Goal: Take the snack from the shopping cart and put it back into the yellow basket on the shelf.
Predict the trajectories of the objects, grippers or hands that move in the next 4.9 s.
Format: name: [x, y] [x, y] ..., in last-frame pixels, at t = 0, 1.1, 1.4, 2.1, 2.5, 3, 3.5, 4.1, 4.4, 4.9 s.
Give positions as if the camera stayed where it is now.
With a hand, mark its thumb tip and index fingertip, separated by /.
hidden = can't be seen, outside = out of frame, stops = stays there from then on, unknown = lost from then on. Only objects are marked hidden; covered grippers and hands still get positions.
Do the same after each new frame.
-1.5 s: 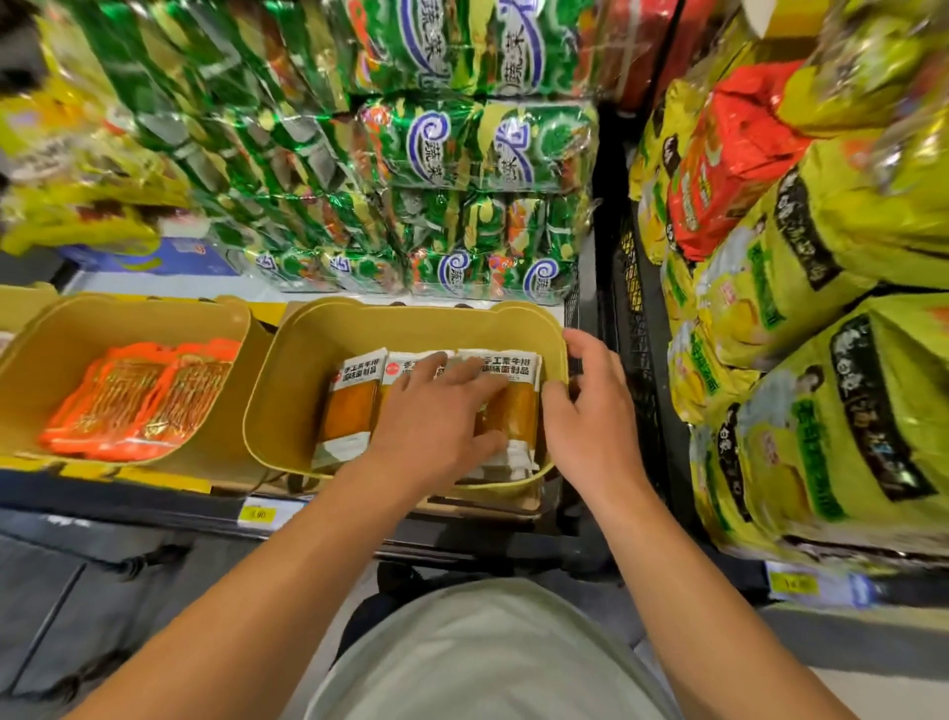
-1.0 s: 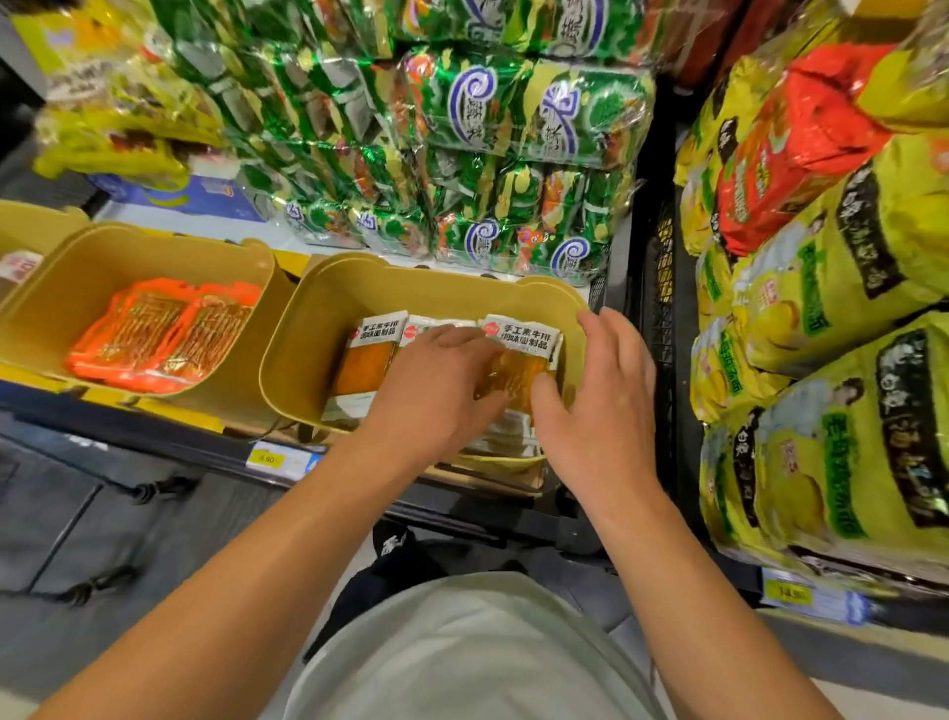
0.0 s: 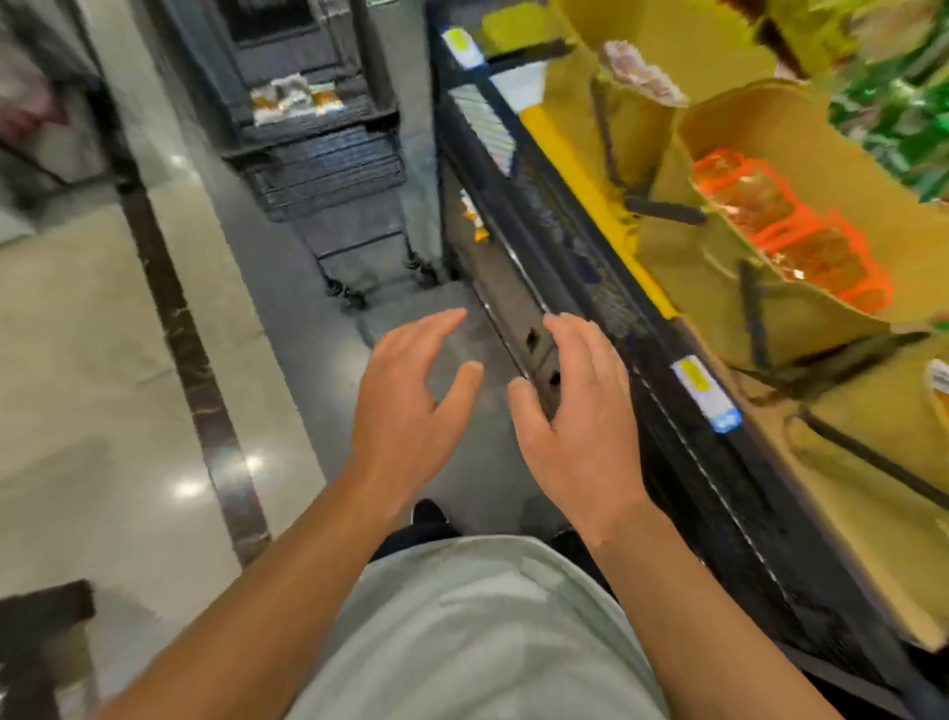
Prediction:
left hand: [473, 361]/[467, 309] [162, 98]/[148, 86] [147, 20]/[134, 0] outside [250, 39]/[241, 46] [308, 92]/[285, 94] [263, 96]/[261, 93] [263, 105]/[263, 99] [280, 98]/[273, 98] [264, 109]/[255, 106]
right hand: [522, 378]/[546, 319] [218, 110]/[225, 75] [189, 34]/[203, 7] outside [289, 35]/[309, 38] [319, 99]/[328, 95] [300, 96]/[314, 96] [312, 91]/[308, 89] [290, 97]/[292, 99] [326, 92]/[336, 93]

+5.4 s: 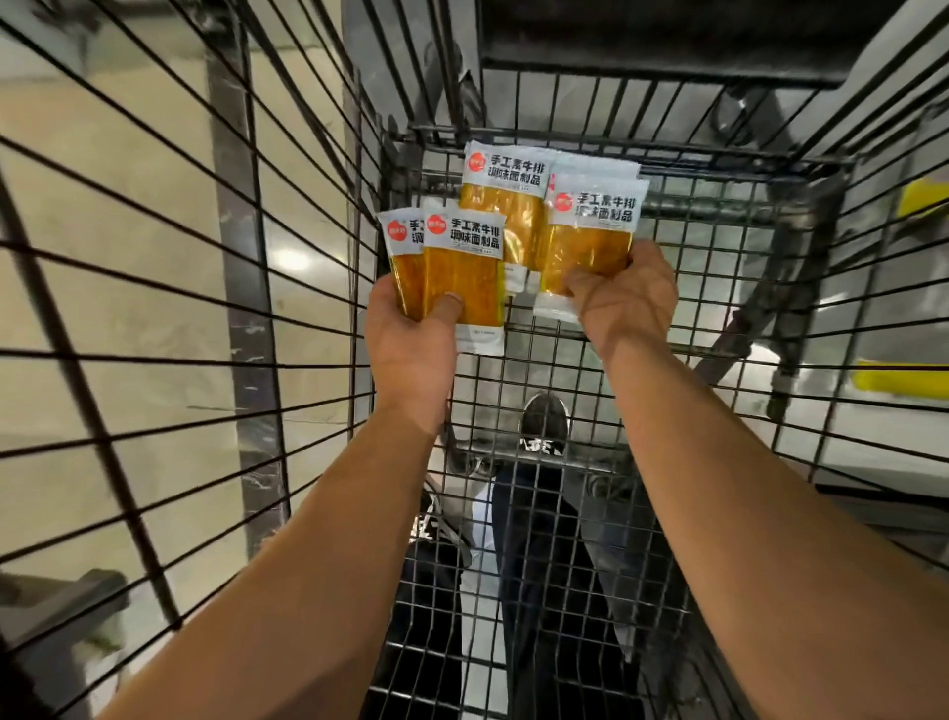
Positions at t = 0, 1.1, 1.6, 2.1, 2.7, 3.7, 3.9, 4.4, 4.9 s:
bunch of orange-and-white snack packets: [449, 276] outside hidden hidden hidden hidden hidden hidden outside
bunch of orange-and-white snack packets: [589, 245] hidden hidden hidden hidden hidden outside hidden hidden

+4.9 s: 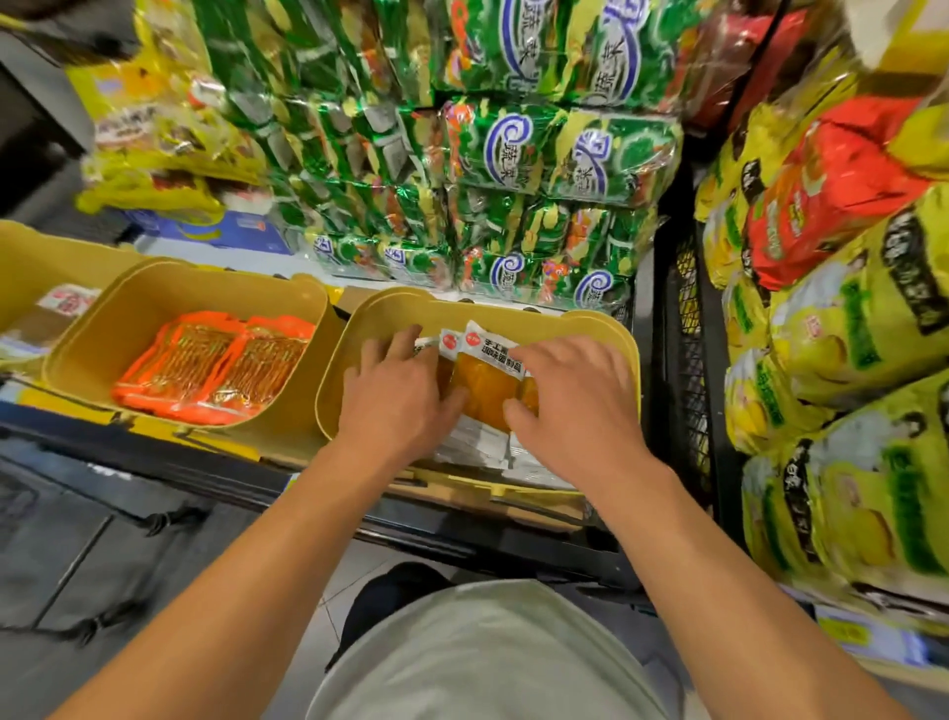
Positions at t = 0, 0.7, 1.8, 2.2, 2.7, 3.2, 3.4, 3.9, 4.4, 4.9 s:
left hand: [463, 387]/[437, 340] [469, 391]/[441, 350] outside outside outside outside outside outside outside outside
right hand: [505, 392]/[507, 341] [483, 399]/[490, 344] outside/[26, 567] outside outside outside outside outside outside outside

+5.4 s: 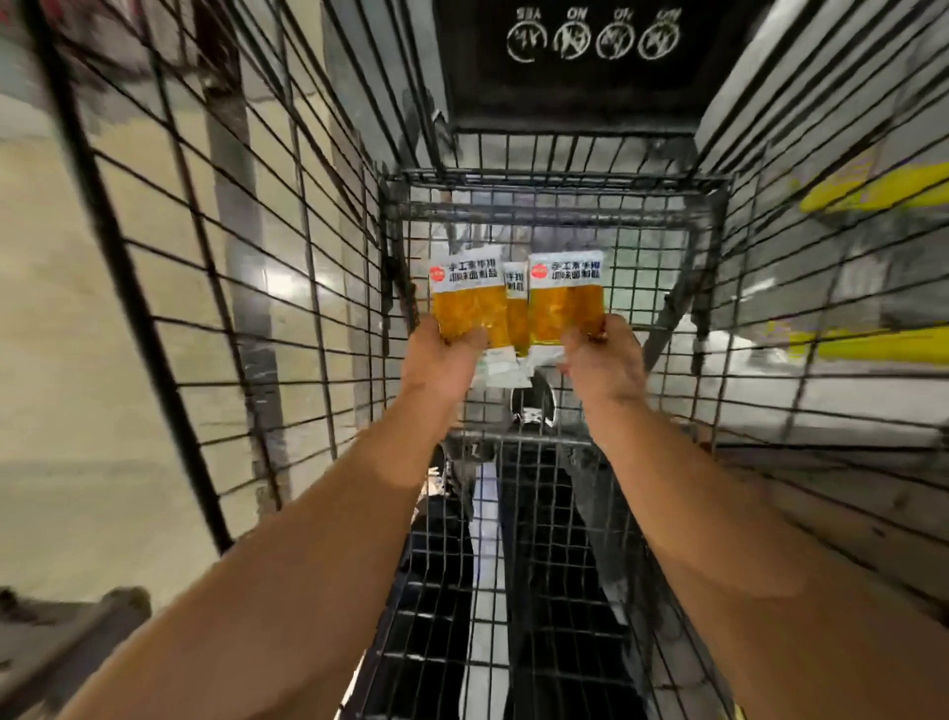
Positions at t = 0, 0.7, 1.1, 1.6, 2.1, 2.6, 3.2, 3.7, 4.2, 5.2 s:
stack of orange-and-white snack packets: [473, 307] outside outside outside outside outside outside outside outside outside
stack of orange-and-white snack packets: [566, 304] outside outside outside outside outside outside outside outside hidden
left hand: [488, 331]/[476, 312] outside outside outside outside outside outside outside unknown
right hand: [567, 316]/[571, 320] outside outside outside outside outside outside outside outside unknown

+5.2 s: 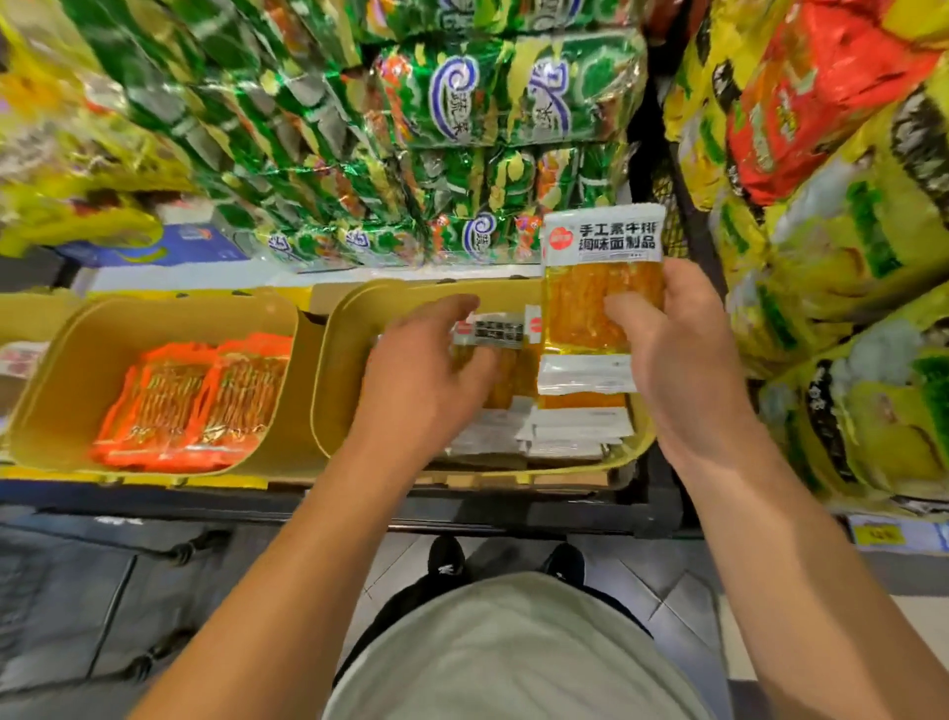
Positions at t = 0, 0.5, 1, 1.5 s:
stack of orange-and-white snack packets: [599, 300] [400, 366] [390, 379] [386, 381]
left hand: [490, 340]/[477, 290] [317, 386]/[330, 337] [326, 402]/[334, 342] [324, 399]/[329, 341]
right hand: [606, 292]/[598, 278] [400, 354]/[429, 299] [381, 375]/[431, 336] [374, 388]/[426, 328]

